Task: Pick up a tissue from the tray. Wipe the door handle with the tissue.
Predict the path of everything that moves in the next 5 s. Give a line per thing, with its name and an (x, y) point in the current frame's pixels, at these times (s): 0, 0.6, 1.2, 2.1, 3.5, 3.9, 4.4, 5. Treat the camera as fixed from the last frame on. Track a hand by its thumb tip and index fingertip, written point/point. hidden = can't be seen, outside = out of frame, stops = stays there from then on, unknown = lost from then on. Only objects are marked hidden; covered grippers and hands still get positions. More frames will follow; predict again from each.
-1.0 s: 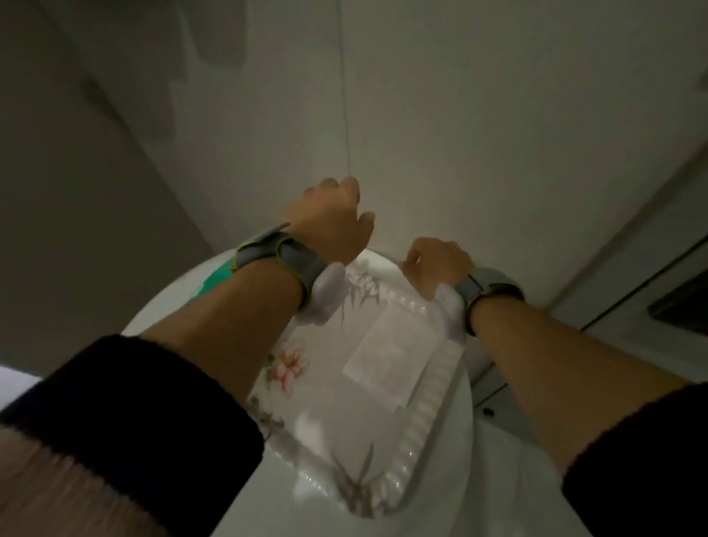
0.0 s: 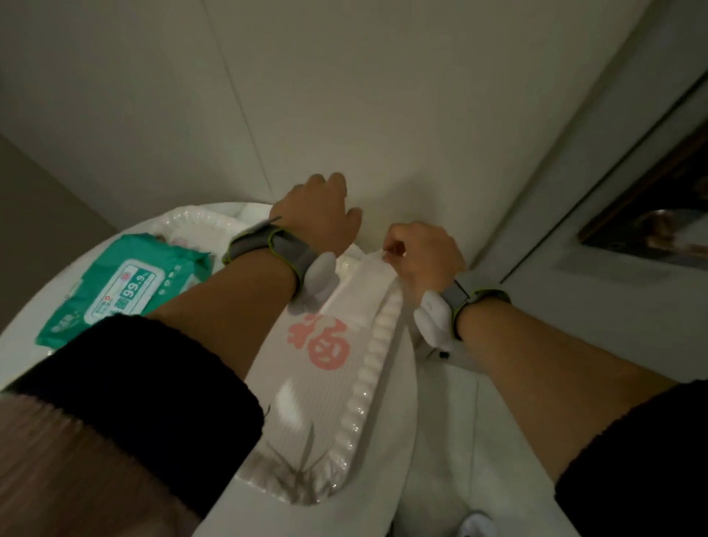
white paper tissue: (363, 290) (699, 300) outside outside outside outside outside outside
left hand: (360, 201)/(340, 192) outside/(696, 106) outside outside outside outside outside outside
right hand: (386, 246)/(384, 246) outside outside/(703, 219) (680, 238)/(671, 237) outside outside outside/(704, 285) outside/(694, 256)

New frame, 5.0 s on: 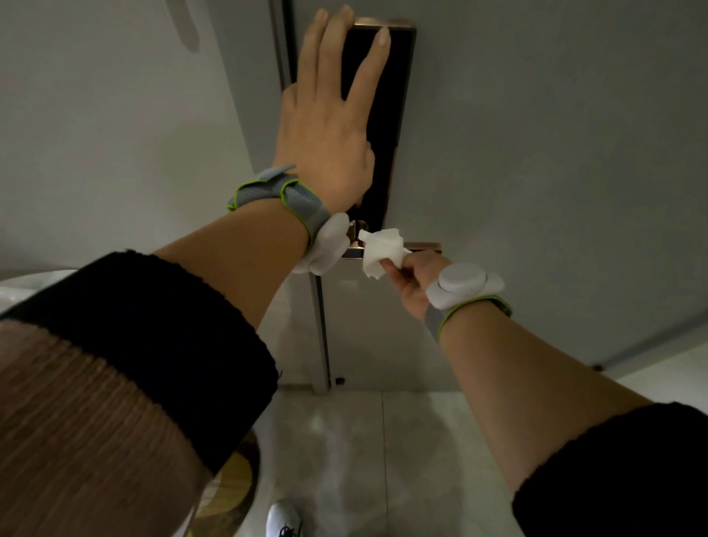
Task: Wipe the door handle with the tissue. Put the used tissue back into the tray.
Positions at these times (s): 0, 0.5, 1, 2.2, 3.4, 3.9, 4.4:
white paper tissue: (382, 251) (400, 245) (366, 251) (337, 267) (103, 297) (139, 367) (145, 370)
left hand: (353, 139)/(370, 36) (347, 135)/(368, 33) (354, 138)/(369, 35) (349, 139)/(369, 37) (73, 305)/(50, 297) (104, 371)/(105, 344) (111, 364)/(127, 348)
right hand: (395, 259)/(391, 251) (406, 243)/(415, 242) (367, 248)/(370, 239) (349, 249)/(351, 248) unknown

